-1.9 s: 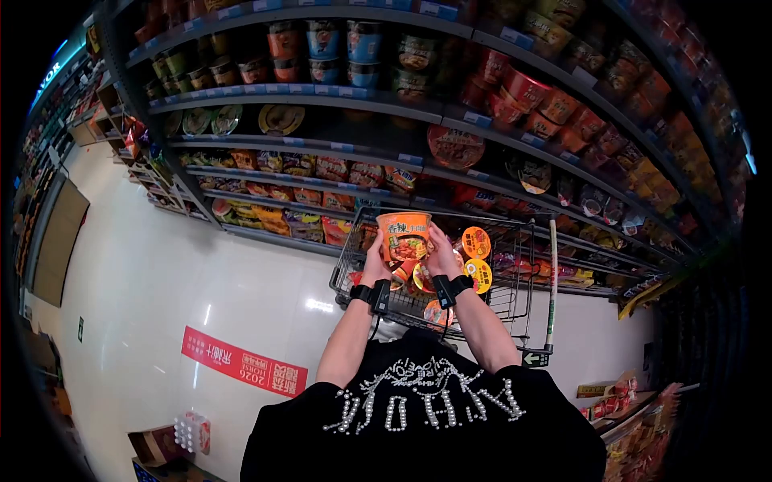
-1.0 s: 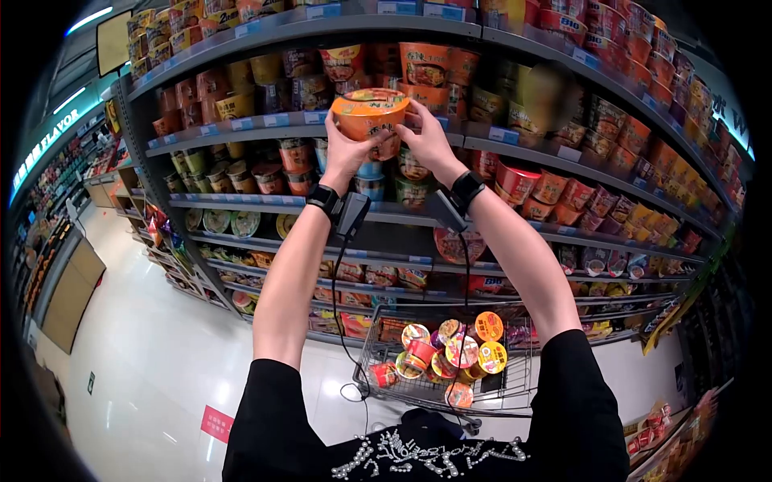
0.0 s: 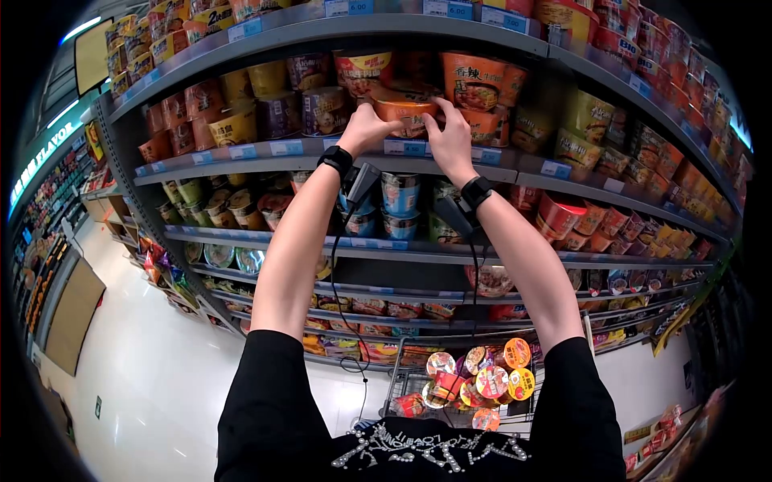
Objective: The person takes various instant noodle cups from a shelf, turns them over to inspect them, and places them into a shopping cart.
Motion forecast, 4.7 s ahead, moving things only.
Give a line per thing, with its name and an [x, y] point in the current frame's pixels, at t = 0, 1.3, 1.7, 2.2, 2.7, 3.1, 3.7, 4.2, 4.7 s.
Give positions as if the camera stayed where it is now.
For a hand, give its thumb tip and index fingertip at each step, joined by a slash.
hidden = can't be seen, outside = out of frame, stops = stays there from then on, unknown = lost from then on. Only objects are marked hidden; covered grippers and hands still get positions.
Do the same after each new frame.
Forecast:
orange noodle cup with green lettering: [486, 421] [486, 421] [486, 421] [486, 421] [486, 421] [490, 427] [493, 425] [486, 433] [503, 418]
left hand: [404, 123]/[383, 117] [399, 390]/[404, 389] [412, 388]/[413, 388] [419, 391]/[420, 391] [418, 391]/[417, 392] [439, 383]/[435, 385] [452, 379]/[448, 379] [443, 377]/[441, 378] [433, 378]/[431, 379]
right hand: [427, 112]/[437, 98] [470, 422]/[472, 416] [473, 400]/[473, 398] [464, 410]/[464, 408] [489, 417]/[487, 416] [490, 415]/[482, 416] [494, 422]/[493, 417] [482, 429]/[482, 426] [506, 418]/[507, 413]

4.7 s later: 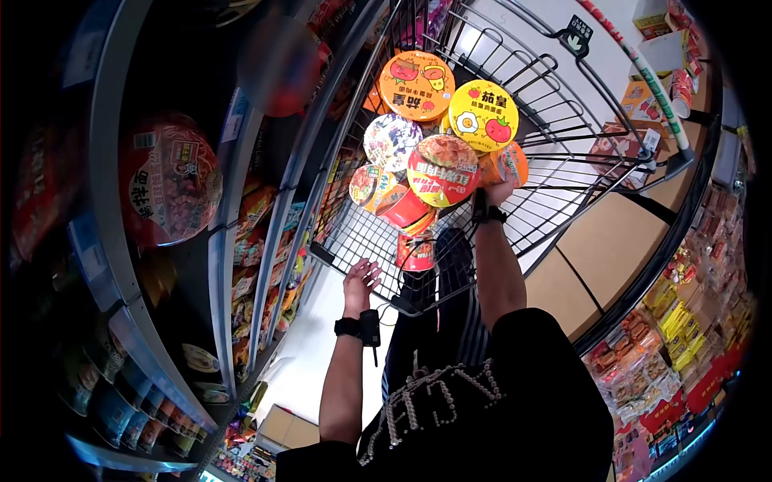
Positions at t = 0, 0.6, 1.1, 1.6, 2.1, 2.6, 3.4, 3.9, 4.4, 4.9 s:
orange noodle cup with green lettering: [503, 166] [522, 187] [334, 334] [274, 389] [207, 441] [210, 454] [204, 446] hidden hidden hidden
left hand: [363, 264]/[367, 258] [377, 279]/[379, 267] [304, 341]/[287, 306] [234, 397]/[236, 372] [178, 430]/[169, 407] [180, 446]/[170, 426] [177, 437]/[168, 412] unknown
right hand: [507, 166]/[501, 154] [550, 201]/[538, 188] [340, 327]/[339, 296] [264, 364]/[261, 346] [194, 450]/[178, 420] [194, 453]/[181, 429] [187, 446]/[175, 419] unknown

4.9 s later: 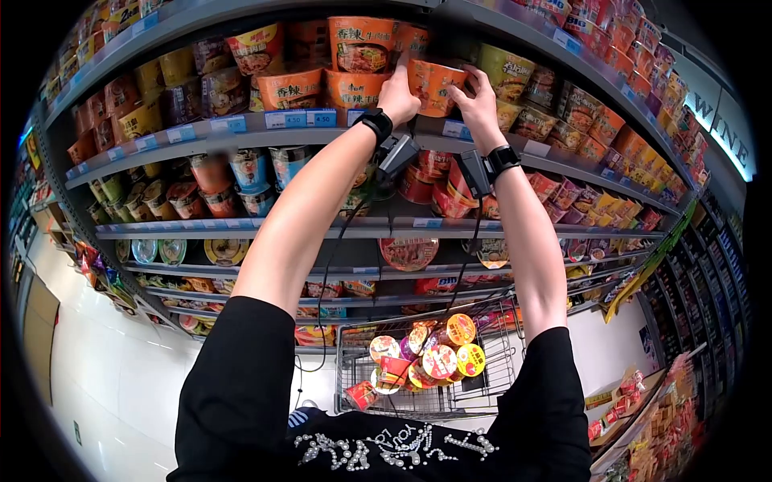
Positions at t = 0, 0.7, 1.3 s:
orange noodle cup with green lettering: [434, 88] [438, 98] [429, 120]
left hand: [415, 93]/[404, 52] [435, 83]/[409, 82] [424, 153]/[418, 126]
right hand: [450, 83]/[464, 65] [452, 86]/[459, 80] [454, 163]/[458, 149]

